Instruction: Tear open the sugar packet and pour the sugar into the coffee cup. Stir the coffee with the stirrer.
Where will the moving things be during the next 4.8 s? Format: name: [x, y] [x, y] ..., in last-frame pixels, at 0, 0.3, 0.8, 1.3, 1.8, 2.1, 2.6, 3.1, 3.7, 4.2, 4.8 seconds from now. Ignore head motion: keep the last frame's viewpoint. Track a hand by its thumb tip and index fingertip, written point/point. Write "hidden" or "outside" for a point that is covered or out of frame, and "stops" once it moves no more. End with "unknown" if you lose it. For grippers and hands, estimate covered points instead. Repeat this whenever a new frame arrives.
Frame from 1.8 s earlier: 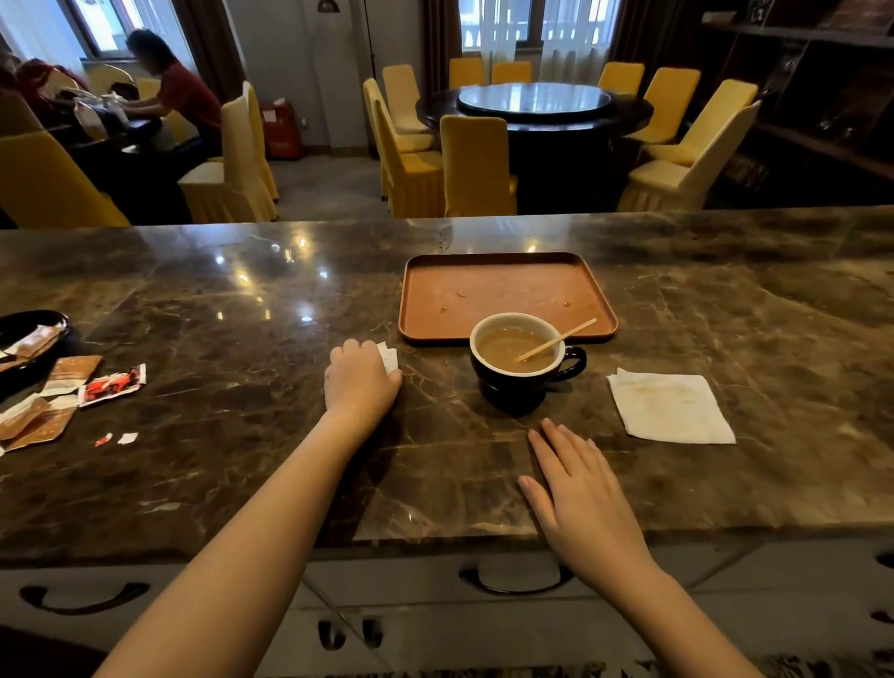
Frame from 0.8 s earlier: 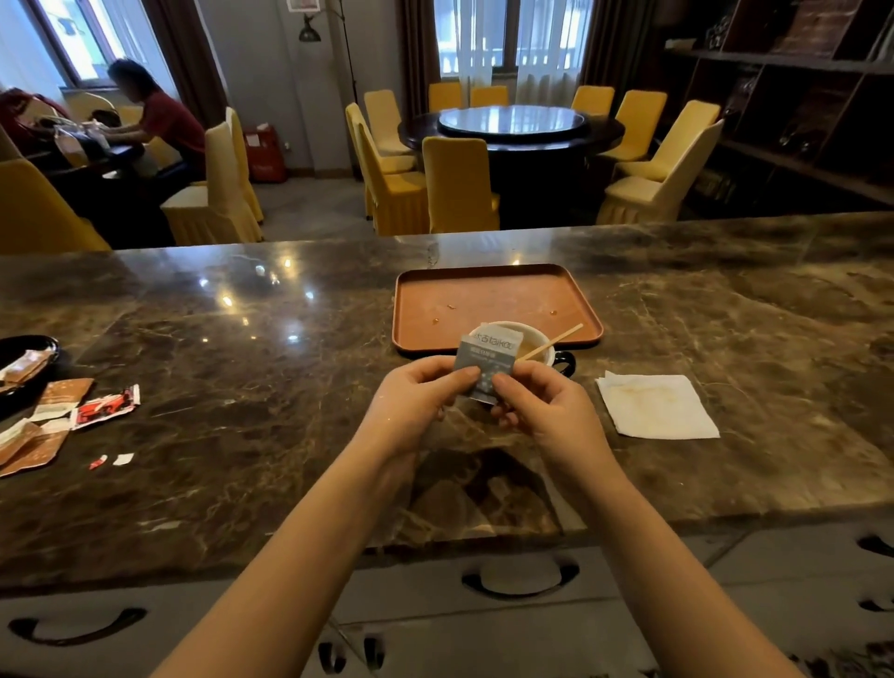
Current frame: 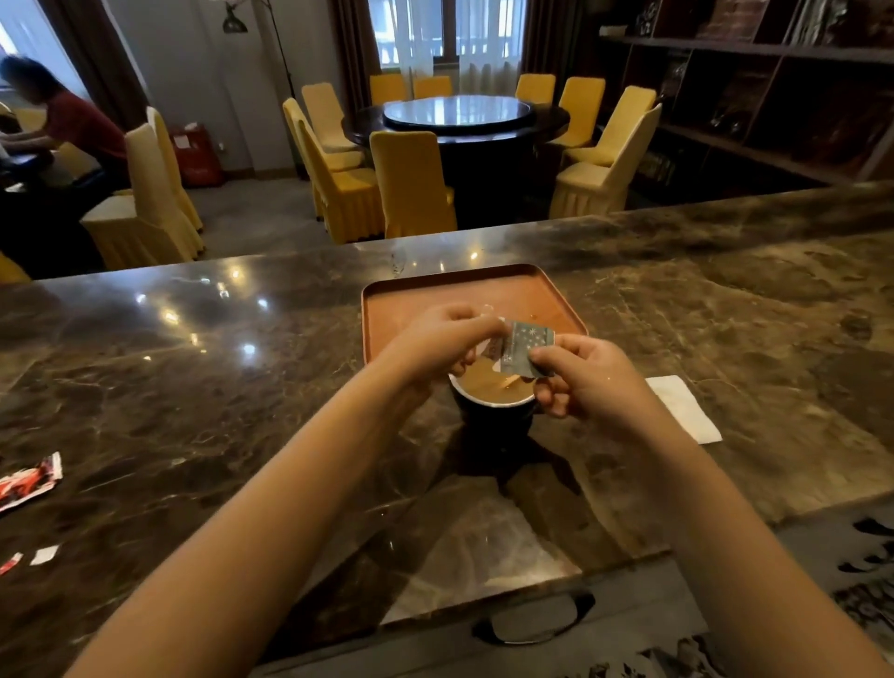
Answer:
small grey and white sugar packet: [521, 350] [518, 313] [510, 314] [508, 318] [507, 321] [507, 319] [502, 318] [496, 319] [417, 334] [369, 423] [336, 415]
wooden stirrer: [511, 380] [511, 380] [511, 380] [511, 380] [511, 380] [511, 380] [511, 380] [511, 380] [530, 365] [522, 366] [529, 368]
left hand: [508, 331]/[507, 337] [502, 326]/[497, 327] [495, 333]/[489, 343] [494, 333]/[481, 345] [494, 336]/[479, 348] [494, 335]/[487, 346] [492, 335]/[483, 346] [475, 338]/[474, 315] [388, 338]/[386, 329] [344, 411]/[345, 412] [315, 400]/[310, 397]
right hand: [526, 351]/[514, 356] [522, 319]/[516, 326] [507, 321]/[506, 328] [506, 324]/[508, 334] [505, 326]/[507, 335] [502, 324]/[504, 335] [499, 323]/[500, 332] [501, 320]/[501, 310] [558, 316]/[556, 326] [532, 325]/[521, 347] [541, 324]/[533, 346]

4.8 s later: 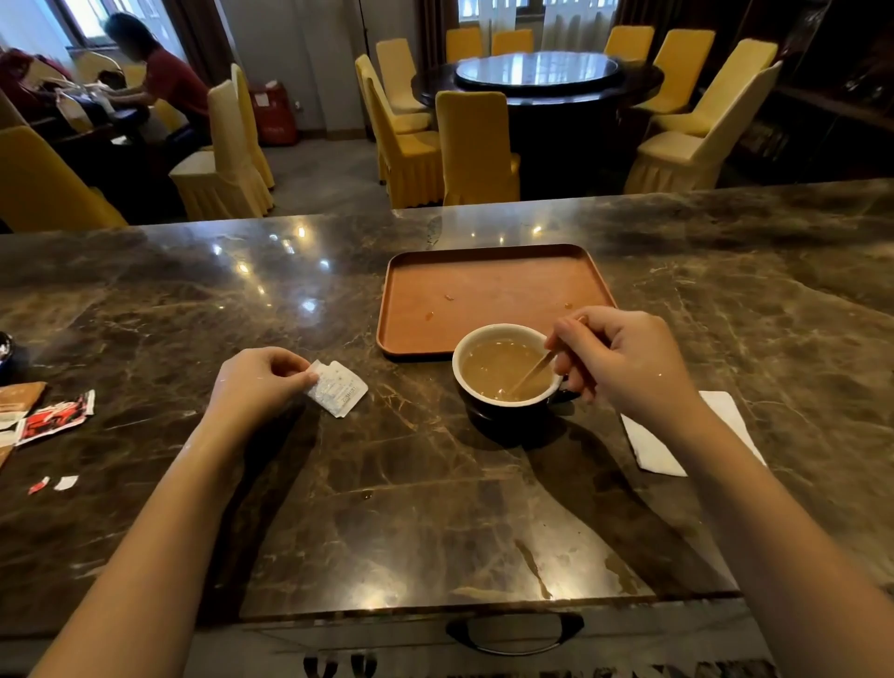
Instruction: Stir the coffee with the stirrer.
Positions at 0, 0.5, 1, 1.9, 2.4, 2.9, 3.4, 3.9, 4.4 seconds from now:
wooden stirrer: [539, 366] [520, 352] [531, 348] [528, 368] [530, 348] [582, 325] [611, 338] [637, 355] [637, 383]
left hand: [319, 370]/[315, 367] [417, 400]/[403, 360] [464, 435]/[438, 377] stops
right hand: [557, 318]/[544, 342] [536, 324]/[521, 338] [540, 315]/[532, 329] [545, 325]/[529, 349] [538, 313]/[535, 329] [604, 293]/[586, 301] [651, 303]/[626, 309] [684, 329]/[665, 334] [691, 368]/[672, 379]

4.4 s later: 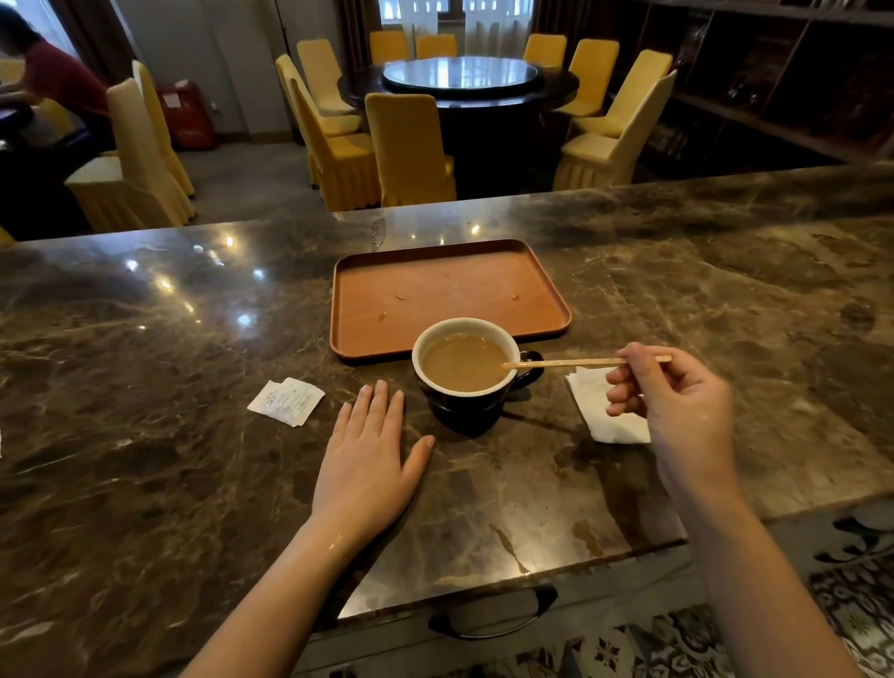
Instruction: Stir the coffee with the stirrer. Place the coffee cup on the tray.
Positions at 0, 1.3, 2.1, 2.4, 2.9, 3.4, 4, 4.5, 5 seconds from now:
wooden stirrer: [587, 362] [629, 465] stops
black coffee cup with white interior: [467, 372] [467, 372] [467, 373] [467, 372] [465, 374] [464, 371] [473, 326] [464, 273] [450, 275]
left hand: [429, 429]/[397, 376] [430, 427]/[400, 375] [430, 430]/[399, 379] [430, 432]/[398, 380] [429, 433]/[397, 379] [431, 432]/[398, 378] [429, 411]/[400, 360] [434, 409]/[409, 362] [434, 408]/[408, 359]
right hand: [632, 343]/[617, 356] [646, 497]/[645, 484] [525, 354]/[516, 356] [516, 355]/[517, 376] [516, 370]/[515, 384] [512, 359]/[522, 379] [523, 323]/[531, 341] [506, 269]/[517, 290] [490, 266]/[501, 287]

